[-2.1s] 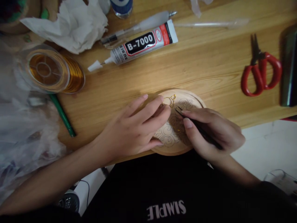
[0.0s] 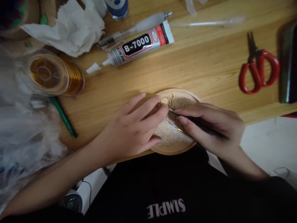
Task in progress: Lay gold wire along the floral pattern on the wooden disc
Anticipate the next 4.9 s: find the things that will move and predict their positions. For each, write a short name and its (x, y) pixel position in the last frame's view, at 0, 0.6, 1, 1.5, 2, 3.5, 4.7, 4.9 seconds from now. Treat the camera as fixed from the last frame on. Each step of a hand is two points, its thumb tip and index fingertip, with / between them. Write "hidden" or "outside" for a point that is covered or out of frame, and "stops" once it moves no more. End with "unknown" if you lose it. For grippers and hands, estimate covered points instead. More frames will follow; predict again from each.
black tweezers: (197, 123) (196, 123) (196, 123) (196, 124) (201, 126) (183, 117) stops
strand of gold wire: (179, 129) (178, 129) (177, 129) (177, 128) (179, 130) (170, 124) (173, 128) (175, 128)
left hand: (163, 135)/(166, 110) (163, 135)/(164, 112) (164, 135)/(163, 113) (164, 135)/(165, 111) (163, 136)/(165, 112) (161, 134)/(165, 108) (159, 145)/(166, 109) (161, 149)/(167, 110)
right hand: (179, 121)/(174, 114) (179, 119)/(174, 114) (181, 118)/(177, 116) (181, 118)/(176, 116) (184, 121)/(180, 116) (184, 119)/(171, 104) (182, 119)/(170, 105) (182, 120)/(170, 106)

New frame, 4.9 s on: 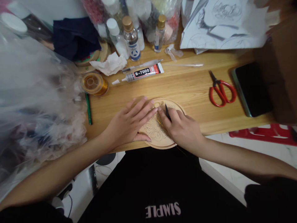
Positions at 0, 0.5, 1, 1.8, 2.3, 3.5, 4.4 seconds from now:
black tweezers: (168, 115) (169, 114) (169, 112) (170, 111) (172, 111) (174, 116) (175, 116)
strand of gold wire: (162, 123) (163, 126) (181, 149) (189, 195) (193, 190) (190, 172) (189, 169)
left hand: (153, 142)/(158, 110) (152, 124)/(153, 105) (155, 117)/(150, 121) (178, 221)/(164, 190) outside/(176, 193) (184, 189)/(171, 174) (179, 175)/(177, 165)

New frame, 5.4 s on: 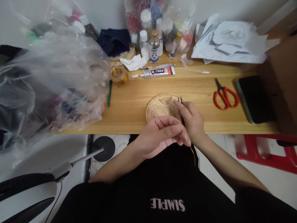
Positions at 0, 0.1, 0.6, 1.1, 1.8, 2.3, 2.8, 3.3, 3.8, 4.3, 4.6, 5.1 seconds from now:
round wooden disc with floral pattern: (166, 115) (166, 115) (166, 115) (166, 115) (166, 115) (166, 115) (166, 115) (168, 115) (167, 115) (167, 116) (167, 116) (164, 108)
black tweezers: (182, 111) (182, 112) (182, 112) (183, 114) (192, 113) (193, 112) (198, 111) (204, 124) (229, 137) (289, 158) (190, 134) (188, 126)
strand of gold wire: (191, 148) (192, 148) (190, 146) (189, 143) (187, 135) stops
left hand: (187, 126)/(183, 132) (186, 124)/(183, 131) (184, 125)/(181, 128) (183, 116)/(175, 131) (120, 140)/(121, 138) (125, 144)/(124, 139) (122, 143)/(123, 138) (143, 130)/(148, 118) (156, 132)/(155, 117) (167, 141)/(158, 132) (124, 141)/(123, 143) (126, 146)/(131, 141)
right hand: (178, 112)/(172, 101) (178, 112)/(172, 102) (179, 113)/(172, 101) (179, 111)/(173, 101) (186, 109)/(180, 97) (187, 107)/(181, 98) (191, 107)/(187, 99) (196, 118)/(191, 110) (217, 128)/(212, 119) (264, 139)/(262, 118) (179, 131)/(183, 122) (180, 124)/(181, 115)

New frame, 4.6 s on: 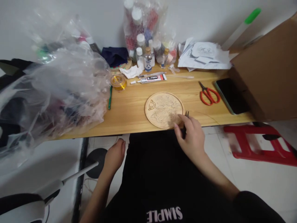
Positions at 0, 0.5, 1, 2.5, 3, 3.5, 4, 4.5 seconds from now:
round wooden disc with floral pattern: (164, 111) (161, 106) (162, 102) (165, 102) stops
black tweezers: (185, 125) (183, 119) (185, 113) (160, 111) (163, 110) (166, 108) stops
strand of gold wire: (190, 112) (190, 112) (190, 112) (183, 125) (183, 125) (183, 120) stops
left hand: (124, 143)/(123, 146) (128, 145)/(132, 142) (157, 119)/(149, 101) (150, 110)/(153, 106) (149, 111)/(153, 103) (148, 108)/(151, 101) (149, 113)/(153, 106) (149, 113)/(154, 105)
right hand: (176, 123)/(178, 115) (176, 118)/(176, 110) (176, 115)/(179, 102) (158, 114)/(154, 107) (160, 115)/(155, 104) (161, 111)/(157, 105) stops

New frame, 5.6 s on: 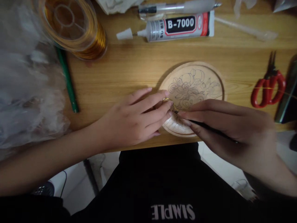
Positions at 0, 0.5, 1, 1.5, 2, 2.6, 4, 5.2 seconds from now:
black tweezers: (206, 126) (206, 126) (204, 128) (206, 129) (201, 130) (201, 131) (230, 141) (207, 118)
strand of gold wire: (196, 104) (197, 104) (197, 106) (201, 107) (200, 108) (200, 108) (204, 105) (190, 109)
left hand: (161, 129)/(169, 115) (160, 129)/(170, 117) (160, 129)/(169, 116) (161, 132)/(173, 112) (162, 133)/(171, 112) (162, 132)/(171, 112) (164, 132)/(174, 111) (164, 132)/(174, 111)
right hand: (188, 123)/(179, 119) (187, 124)/(178, 119) (186, 124)/(180, 118) (188, 126)/(187, 118) (184, 124)/(183, 116) (185, 125)/(183, 121) (204, 128)/(216, 116) (193, 109)/(190, 108)

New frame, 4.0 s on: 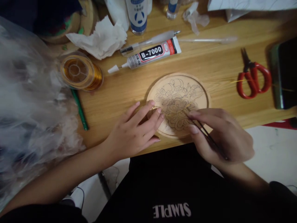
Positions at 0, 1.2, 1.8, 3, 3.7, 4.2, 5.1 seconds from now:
black tweezers: (206, 134) (191, 118) (187, 130) (176, 129) (172, 132) (206, 137) (221, 139)
strand of gold wire: (188, 107) (176, 112) (167, 112) (161, 112) (160, 111) (181, 111) (184, 113)
right hand: (188, 127)/(187, 116) (179, 112)/(175, 112) (171, 125)/(171, 119) (163, 120)/(163, 108) (162, 121)/(166, 107) (183, 126)/(199, 109) (198, 124)/(206, 122)

